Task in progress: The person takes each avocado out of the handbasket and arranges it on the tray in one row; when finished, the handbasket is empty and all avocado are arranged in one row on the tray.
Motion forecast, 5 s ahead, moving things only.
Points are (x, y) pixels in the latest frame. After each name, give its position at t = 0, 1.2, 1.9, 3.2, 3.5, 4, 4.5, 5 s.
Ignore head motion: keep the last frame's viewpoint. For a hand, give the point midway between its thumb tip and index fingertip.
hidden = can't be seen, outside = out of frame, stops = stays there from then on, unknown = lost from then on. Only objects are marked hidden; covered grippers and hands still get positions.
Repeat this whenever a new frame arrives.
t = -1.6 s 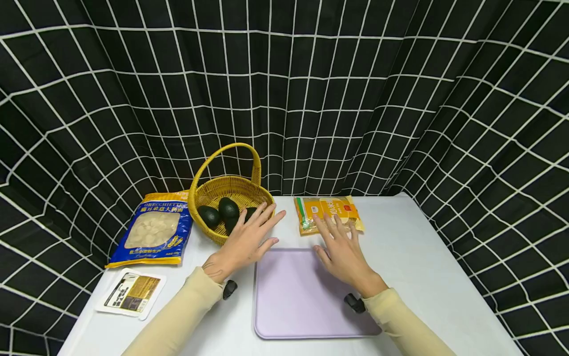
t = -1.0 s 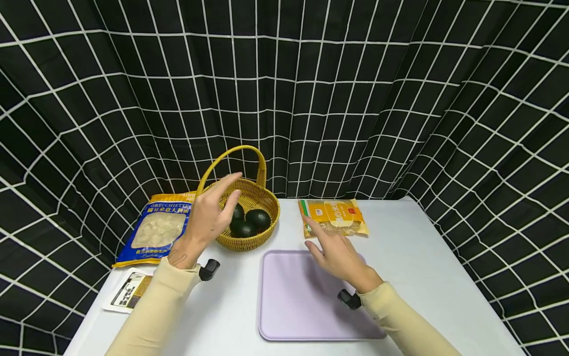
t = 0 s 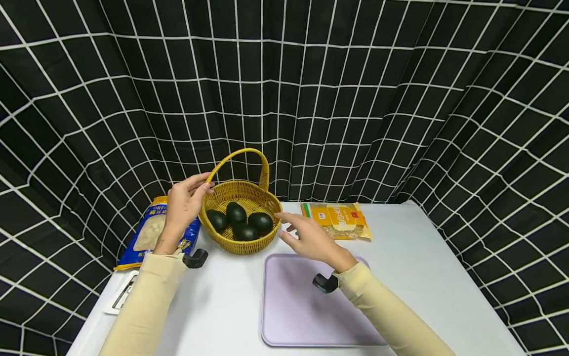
dark green avocado: (260, 222) (260, 222) (260, 222) (256, 216) (257, 212) (259, 205) (267, 212) (273, 233)
right hand: (281, 224) (257, 218) (258, 221) (257, 217) (257, 212) (259, 203) (268, 208) (275, 228)

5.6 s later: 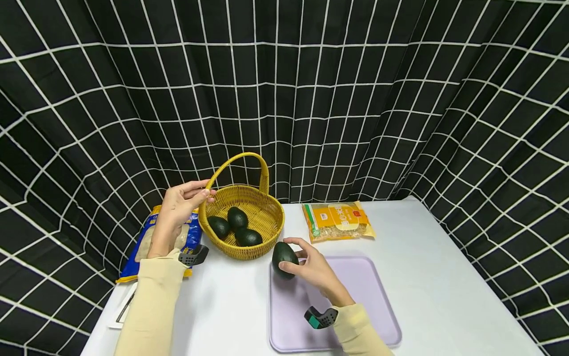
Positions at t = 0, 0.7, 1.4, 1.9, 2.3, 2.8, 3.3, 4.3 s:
dark green avocado: (284, 260) (284, 285) (281, 296) stops
right hand: (287, 253) (285, 277) (279, 287) (284, 286) (285, 285) (287, 275) (287, 256) (261, 224)

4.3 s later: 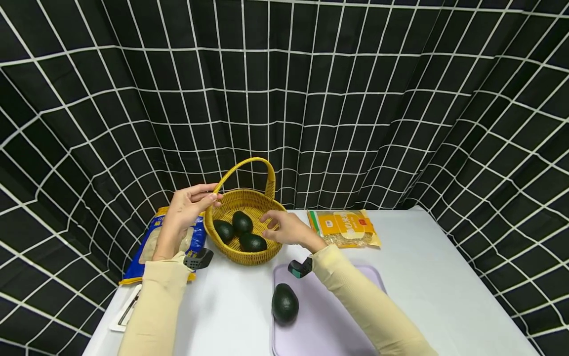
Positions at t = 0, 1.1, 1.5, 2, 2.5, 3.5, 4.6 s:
dark green avocado: (252, 243) (252, 243) (252, 243) (251, 242) (252, 241) (258, 229) (278, 231)
right hand: (267, 230) (252, 238) (250, 241) (249, 243) (249, 242) (255, 221) (279, 224)

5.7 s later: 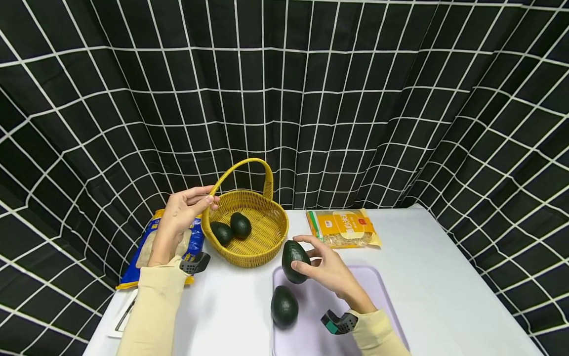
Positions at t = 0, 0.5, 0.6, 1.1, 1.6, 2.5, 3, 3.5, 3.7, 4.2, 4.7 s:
dark green avocado: (296, 261) (301, 272) (302, 275) (308, 290) (311, 300) (312, 310) stops
right hand: (299, 253) (304, 263) (305, 266) (310, 279) (313, 288) (312, 299) (314, 300) (315, 298) (316, 297) (317, 279) (309, 259)

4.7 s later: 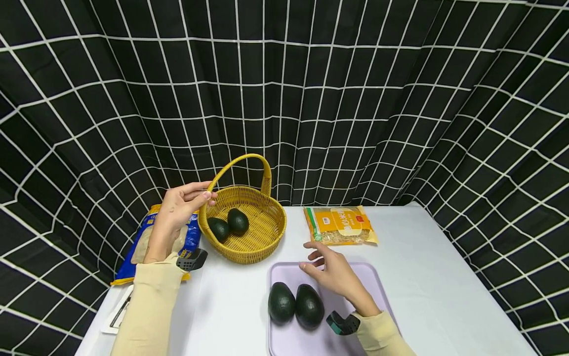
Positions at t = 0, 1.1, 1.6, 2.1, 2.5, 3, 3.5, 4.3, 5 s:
right hand: (307, 256) (275, 226) (263, 220) (254, 218) (250, 217) (246, 216) (242, 214) (238, 213) (236, 215)

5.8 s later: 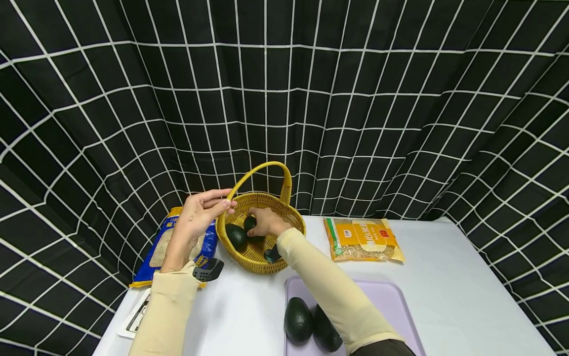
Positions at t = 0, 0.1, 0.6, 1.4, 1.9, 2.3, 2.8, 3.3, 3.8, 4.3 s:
dark green avocado: (253, 228) (253, 229) (254, 230) (256, 218) (258, 216) (261, 219) (269, 225) (281, 233) (291, 239) (298, 246)
right hand: (252, 225) (252, 226) (254, 227) (256, 215) (258, 211) (261, 215) (268, 221) (281, 228) (292, 235) (299, 242)

